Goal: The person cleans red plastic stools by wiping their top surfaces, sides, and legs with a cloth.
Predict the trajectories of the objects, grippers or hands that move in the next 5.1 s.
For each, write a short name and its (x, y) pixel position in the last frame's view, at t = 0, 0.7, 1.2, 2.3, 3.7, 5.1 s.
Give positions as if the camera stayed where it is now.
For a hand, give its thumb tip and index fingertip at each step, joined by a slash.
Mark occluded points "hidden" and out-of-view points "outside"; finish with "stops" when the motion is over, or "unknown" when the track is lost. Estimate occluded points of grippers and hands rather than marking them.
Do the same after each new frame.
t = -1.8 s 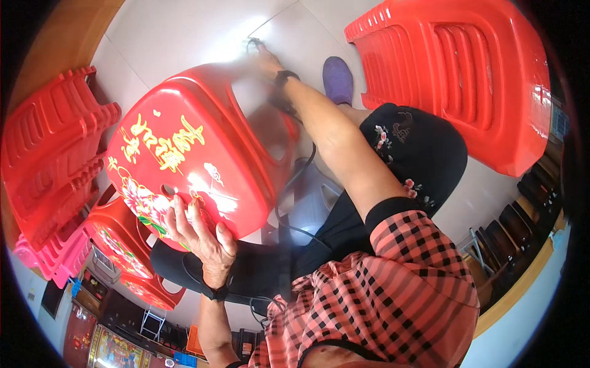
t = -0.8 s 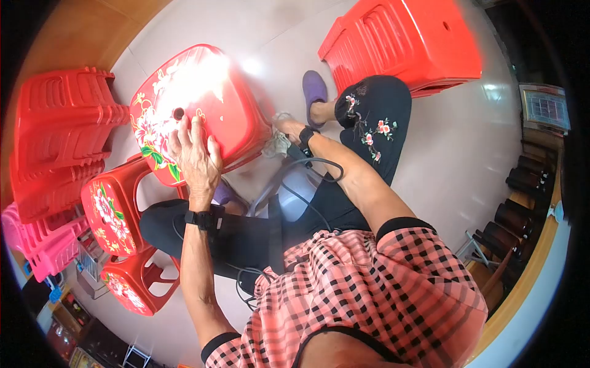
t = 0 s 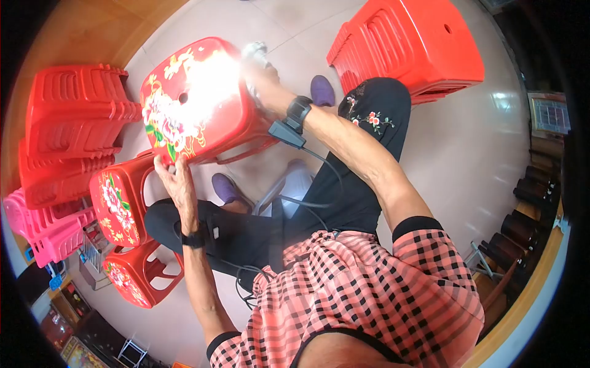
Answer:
pale green-white cloth: (254, 61) (247, 130) (251, 79) (236, 51) (226, 46) (154, 63)
red plastic stool with flower print: (201, 101) (186, 88) (191, 85) (199, 73) (179, 87) (174, 98)
left hand: (179, 156)/(161, 153) (195, 107)/(179, 94) (193, 98)/(178, 83) (192, 97)/(178, 82) (191, 98)/(175, 84) (142, 134)/(148, 131)
right hand: (249, 63)/(252, 69) (241, 118)/(248, 103) (249, 73)/(255, 64) (249, 62)/(245, 59) (221, 55)/(228, 46) (139, 103)/(131, 85)

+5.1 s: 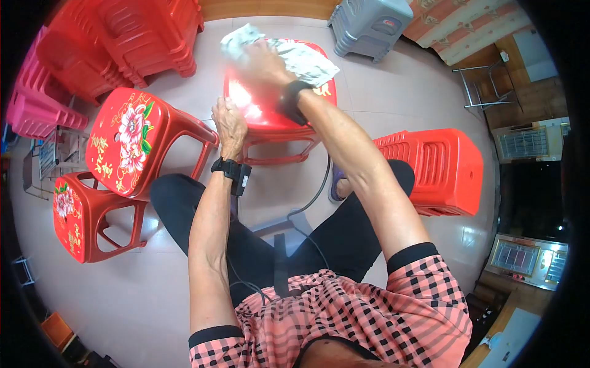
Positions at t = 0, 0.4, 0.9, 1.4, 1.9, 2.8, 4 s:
pale green-white cloth: (281, 53) (293, 96) (308, 37) (260, 79) (305, 94) (288, 97) (248, 59)
red plastic stool with flower print: (279, 97) (279, 94) (278, 93) (278, 95) (278, 95) (278, 92) (277, 74)
left hand: (227, 99)/(227, 100) (230, 100)/(226, 97) (228, 100)/(228, 101) (225, 104)/(224, 98) (230, 100)/(231, 99) (238, 99)/(229, 96) (240, 62)/(239, 49)
right hand: (240, 70)/(244, 48) (276, 132)/(276, 111) (308, 54)/(312, 41) (250, 100)/(238, 89) (316, 113)/(310, 98) (248, 113)/(252, 86) (297, 69)/(297, 65)

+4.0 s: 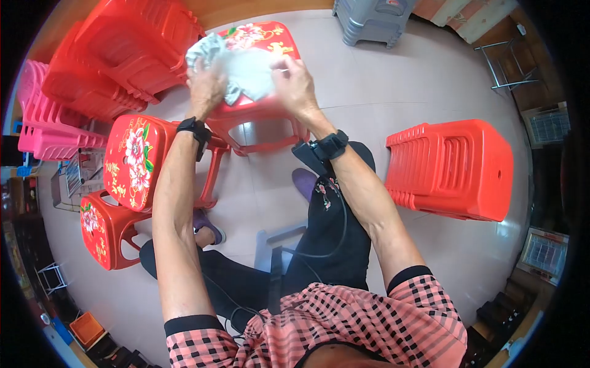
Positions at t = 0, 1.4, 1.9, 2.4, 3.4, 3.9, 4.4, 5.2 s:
pale green-white cloth: (232, 69) (140, 154) (148, 164) (176, 179) (152, 200) (185, 175) (143, 150) (143, 219)
red plastic stool with flower print: (256, 81) (274, 104) stops
red plastic stool with flower print: (152, 163) (149, 169) (158, 174) (168, 190) (176, 190) (171, 191) (177, 196) (176, 192)
left hand: (224, 74)/(221, 60) (127, 169)/(123, 157) (147, 179)/(134, 169) (181, 202)/(170, 183) (158, 225)/(149, 211) (192, 197)/(188, 177) (149, 172)/(137, 157) (155, 231)/(142, 231)
right hand: (275, 72)/(276, 67) (193, 159)/(190, 159) (174, 190)/(172, 187) (195, 219)/(192, 210) (200, 221)/(200, 212) (203, 221)/(201, 214) (201, 223)/(197, 218) (202, 221)/(198, 212)

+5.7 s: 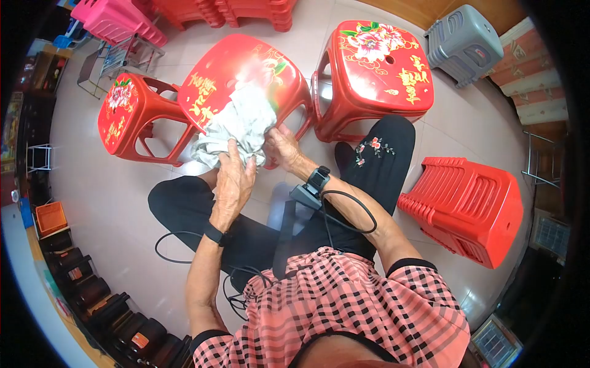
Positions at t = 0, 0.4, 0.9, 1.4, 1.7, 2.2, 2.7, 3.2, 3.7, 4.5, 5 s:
pale green-white cloth: (237, 126) (256, 124) (301, 60) (289, 101) (272, 124) (285, 61) (202, 54) (186, 141) (248, 64) (280, 120) (277, 137)
red plastic stool with flower print: (244, 97) (244, 93) (239, 94) (238, 93) (244, 91) (235, 95) (236, 103) (240, 87) (237, 95) (249, 86) (293, 46)
left hand: (252, 160)/(231, 140) (276, 152)/(270, 130) (243, 107)/(232, 87) (246, 107)/(234, 90) (248, 108)/(235, 90) (245, 109)/(232, 91) (245, 108)/(233, 92) (254, 117)/(245, 99) (245, 109)/(235, 92) (223, 115)/(207, 115) (269, 61)/(260, 58)
right hand: (267, 127)/(262, 123) (278, 127)/(272, 131) (326, 51)/(323, 41) (297, 109)/(310, 90) (264, 143)/(289, 120) (279, 39)/(288, 50) (198, 59)/(206, 40) (193, 138)/(182, 130) (263, 82)/(262, 59) (280, 134)/(289, 106) (274, 140)/(275, 120)

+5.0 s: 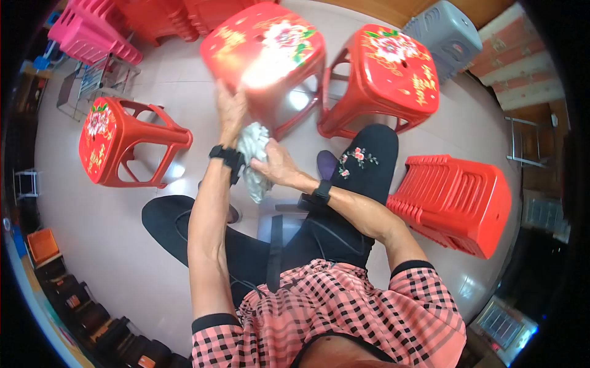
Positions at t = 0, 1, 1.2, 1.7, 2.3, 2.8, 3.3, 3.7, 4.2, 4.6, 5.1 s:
pale green-white cloth: (255, 158) (254, 163) (255, 153) (273, 122) (221, 88) (195, 167) (236, 84) (158, 106) (176, 165) (159, 124) (216, 83)
red plastic stool with flower print: (265, 60) (296, 41) stops
red plastic stool with flower print: (124, 143) (117, 139) (133, 126) (198, 116) (206, 137) (208, 133) (203, 135) (200, 140) (197, 136) (203, 134) (207, 133)
left hand: (242, 80)/(232, 77) (125, 137)/(128, 136) (146, 120)/(152, 122) (229, 147)/(231, 147) (165, 165)/(149, 161) (165, 162)/(159, 159) (162, 164)/(155, 159) (155, 169)/(151, 162) (152, 171)/(149, 164) (164, 164)/(152, 164) (163, 164)/(154, 164)
right hand: (253, 162)/(252, 141) (254, 164)/(257, 158) (257, 151)/(259, 146) (276, 120)/(284, 108) (217, 98)/(219, 72) (219, 190)/(200, 174) (228, 84)/(242, 64) (162, 124)/(154, 100) (193, 174)/(174, 162) (153, 127)/(149, 108) (212, 71)/(230, 60)

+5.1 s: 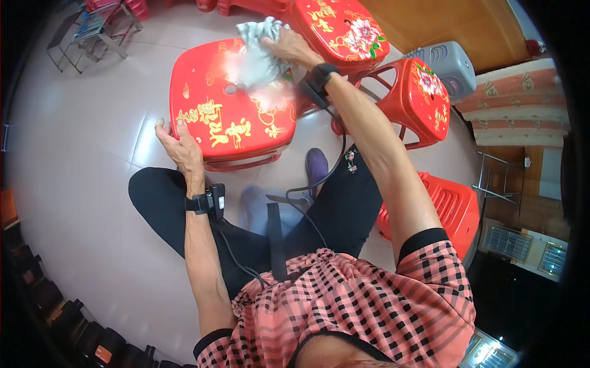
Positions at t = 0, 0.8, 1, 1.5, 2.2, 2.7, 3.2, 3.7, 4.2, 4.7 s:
pale green-white cloth: (258, 53) (291, 134) (273, 125) (200, 142) (162, 103) (190, 40) (178, 110) (226, 122) (184, 67) (236, 129)
left hand: (179, 122)/(163, 121) (180, 120)/(166, 120) (185, 127)/(165, 123) (207, 152)/(181, 138) (157, 96)/(164, 99) (192, 43)/(184, 35) (182, 117)/(169, 110) (237, 131)/(239, 105) (185, 85)/(174, 66) (234, 159)/(231, 129)
right hand: (263, 40)/(277, 37) (285, 154)/(296, 129) (276, 150)/(287, 109) (229, 133)/(221, 113) (251, 109)/(246, 102) (249, 110)/(247, 106) (253, 110)/(253, 106) (266, 100)/(263, 94) stops

